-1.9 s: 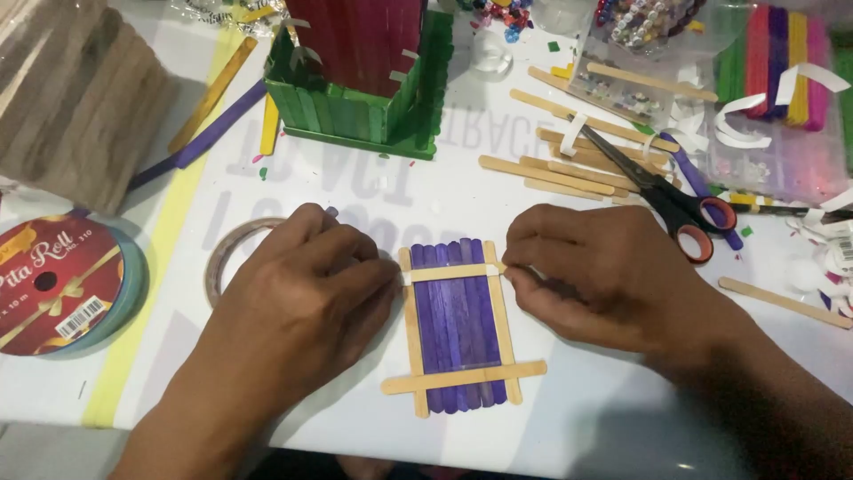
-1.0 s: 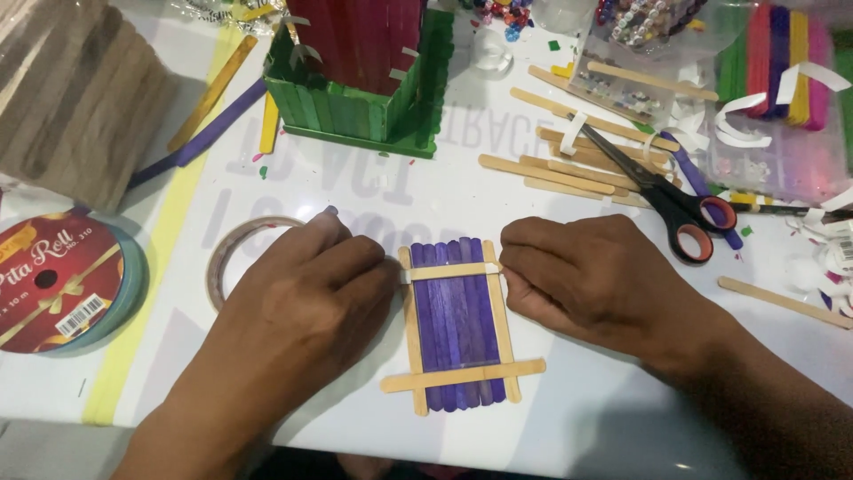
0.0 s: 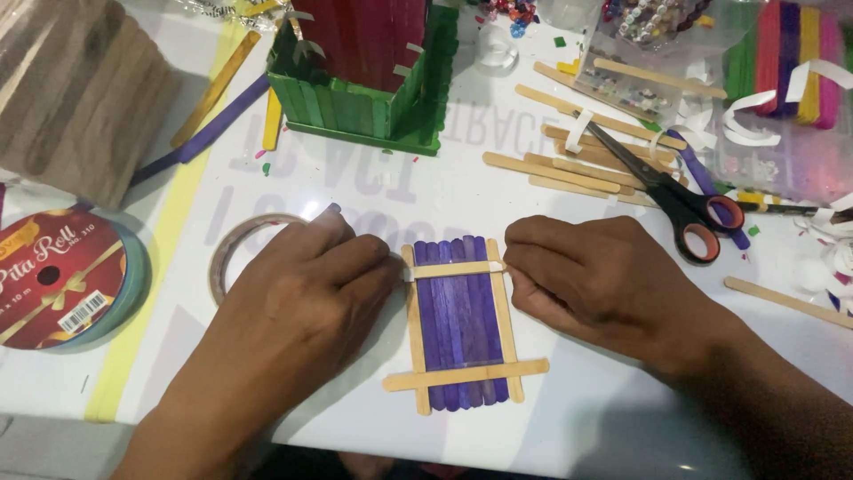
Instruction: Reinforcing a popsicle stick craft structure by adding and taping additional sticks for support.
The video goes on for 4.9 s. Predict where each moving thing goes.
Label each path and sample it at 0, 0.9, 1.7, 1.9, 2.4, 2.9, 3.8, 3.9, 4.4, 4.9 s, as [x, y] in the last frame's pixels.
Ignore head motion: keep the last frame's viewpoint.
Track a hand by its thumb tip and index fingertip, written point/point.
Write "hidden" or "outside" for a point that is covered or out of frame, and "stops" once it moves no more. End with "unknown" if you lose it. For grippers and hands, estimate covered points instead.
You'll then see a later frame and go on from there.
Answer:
left hand: [386, 265]/[377, 283] [385, 275]/[394, 261] [376, 275]/[396, 257] [379, 277]/[396, 258] [364, 271]/[390, 263] [395, 279]/[393, 275] [438, 287]/[442, 263] [442, 309]/[437, 279] [442, 302]/[438, 279] [432, 292]/[448, 274]
right hand: [512, 274]/[511, 266] [515, 264]/[515, 264] [517, 261]/[520, 267] [516, 261]/[522, 267] [509, 270]/[514, 267] [509, 276]/[509, 277] [512, 269]/[485, 259] [499, 281]/[481, 272] [503, 281]/[486, 273] [507, 271]/[494, 269]

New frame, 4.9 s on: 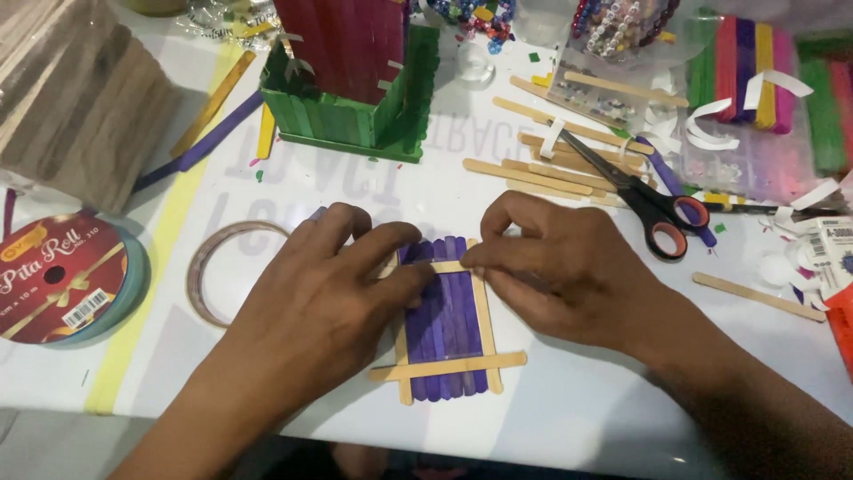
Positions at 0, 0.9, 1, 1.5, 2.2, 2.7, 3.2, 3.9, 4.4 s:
purple popsicle stick panel with plain wood frame: [443, 319] [433, 319] [429, 320] [434, 319] [432, 326] [439, 337] [478, 275] [511, 278] [504, 285]
small piece of white tape: hidden [470, 268] [470, 270] [472, 268] [484, 280] [491, 287] [540, 237] hidden hidden
left hand: [408, 286]/[423, 268] [363, 263]/[357, 272] [362, 259]/[362, 265] [384, 267]/[370, 262] [382, 270]/[371, 270] [382, 297]/[374, 271] [403, 239]/[402, 244] [463, 192]/[477, 199] [498, 235]/[487, 242]
right hand: [479, 265]/[466, 263] [499, 278]/[486, 263] [499, 282]/[487, 269] [485, 280]/[477, 271] [478, 279]/[485, 281] [505, 275]/[503, 277] [551, 233]/[548, 232] [540, 247]/[543, 239] [527, 250]/[531, 247]

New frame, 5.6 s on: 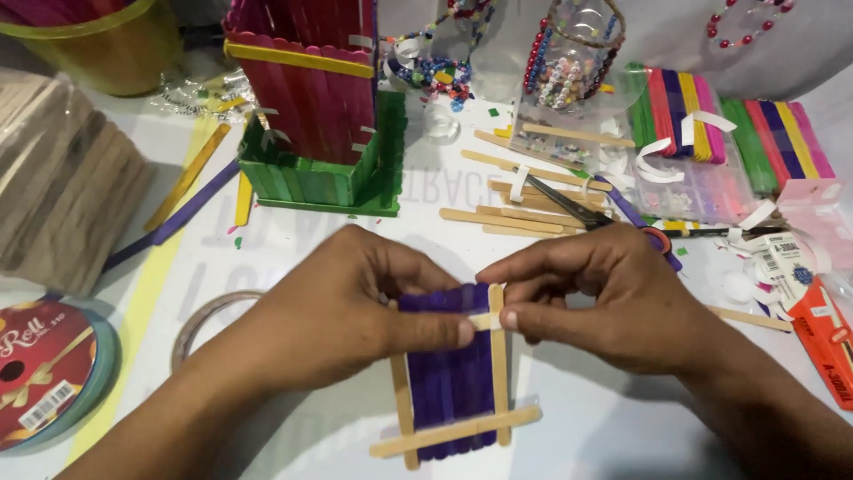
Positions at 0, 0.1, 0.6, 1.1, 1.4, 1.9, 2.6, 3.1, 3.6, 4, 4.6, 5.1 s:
purple popsicle stick panel with plain wood frame: [450, 376] [448, 390] [448, 389] [450, 404] [444, 412] [452, 416] [450, 406] [452, 408] [453, 398] stops
small piece of white tape: [493, 320] [487, 332] [476, 326] [476, 342] [475, 347] [478, 347] [483, 347] [484, 350] [489, 336] [493, 335] [499, 339] [507, 340]
left hand: [471, 336]/[472, 323] [471, 347]/[452, 361] [465, 337]/[441, 357] [472, 356]/[435, 379] [462, 360]/[454, 377] [477, 374]/[450, 393] [473, 361]/[454, 381] [483, 361]/[439, 388] [479, 352]/[443, 371] [477, 351]/[470, 367] [475, 356]/[478, 368] [476, 360]/[484, 369]
right hand: [503, 323]/[482, 279] [493, 330]/[472, 289] [480, 331]/[496, 322] [472, 360]/[495, 344] [481, 354]/[489, 343] [498, 368]/[509, 357] [485, 354]/[499, 342] [485, 354]/[499, 346] [486, 327]/[517, 343] [496, 331]/[516, 344] [504, 339]/[513, 344] [509, 332]/[510, 338]

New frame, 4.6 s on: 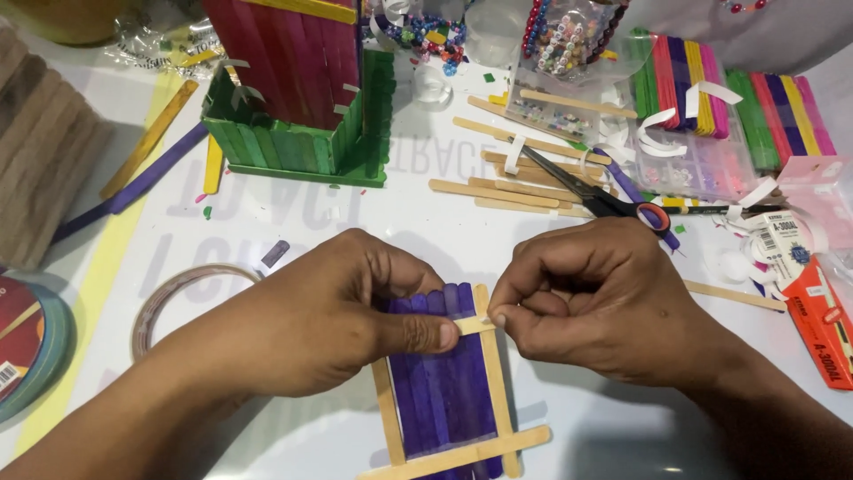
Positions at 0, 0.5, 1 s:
right hand: [493, 320]/[502, 325] [499, 313]/[499, 319] [493, 302]/[508, 314]

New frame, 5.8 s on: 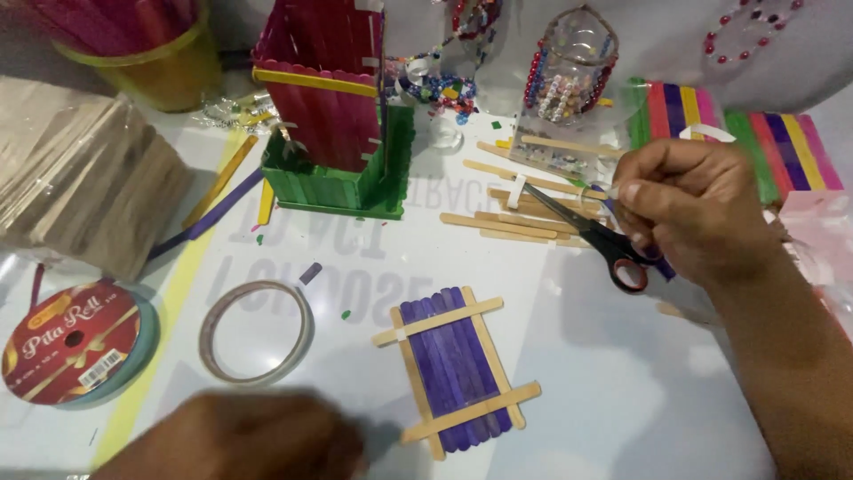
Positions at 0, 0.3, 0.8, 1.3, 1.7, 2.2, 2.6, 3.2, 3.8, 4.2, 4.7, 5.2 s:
small piece of white tape: [614, 192] [550, 242] [617, 193] [562, 235] [513, 258] [506, 255] [515, 249] [522, 262] [528, 274] [541, 260] [527, 275] [510, 294]
right hand: [618, 196]/[615, 198] [556, 242]/[555, 245] [634, 189]/[623, 190] [573, 233]/[559, 227] [516, 258]/[514, 259] [514, 261]/[513, 262] [531, 255]/[523, 266] [536, 271]/[537, 287] [534, 271]/[535, 277] [548, 258]/[547, 264] [537, 271]/[536, 277] [518, 291]/[516, 294]

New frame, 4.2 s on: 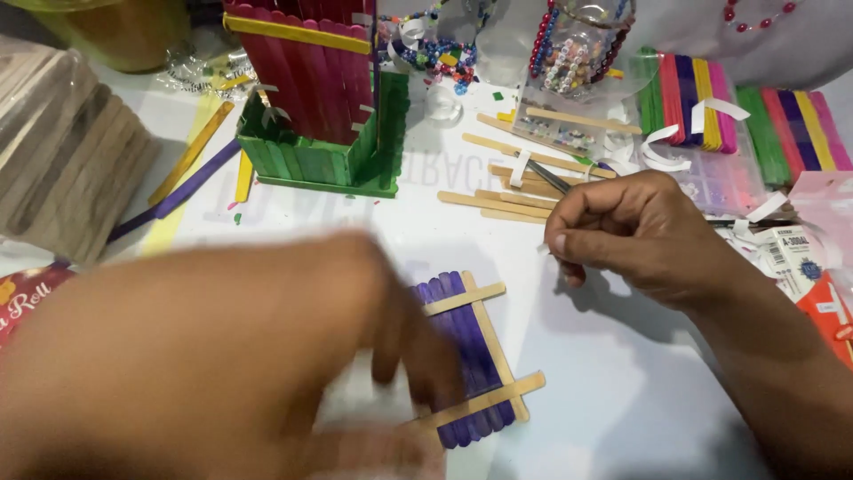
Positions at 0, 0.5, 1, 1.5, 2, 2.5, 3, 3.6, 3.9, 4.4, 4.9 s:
purple popsicle stick panel with plain wood frame: [457, 359] [457, 359] [457, 359] [454, 358] [449, 356] [447, 354] [443, 335] [447, 344] stops
small piece of white tape: [544, 248] [529, 265] [510, 285] [485, 296] [487, 299] [495, 298] [490, 291] [473, 283] stops
right hand: [552, 246]/[551, 253] [540, 261]/[538, 267] [519, 281]/[516, 285] [488, 288]/[495, 300] [496, 294]/[497, 308] [499, 293]/[506, 303] [497, 286]/[500, 296] [479, 281]/[488, 292] [474, 284]/[487, 293] [477, 289]/[492, 300] [479, 280]/[501, 271]

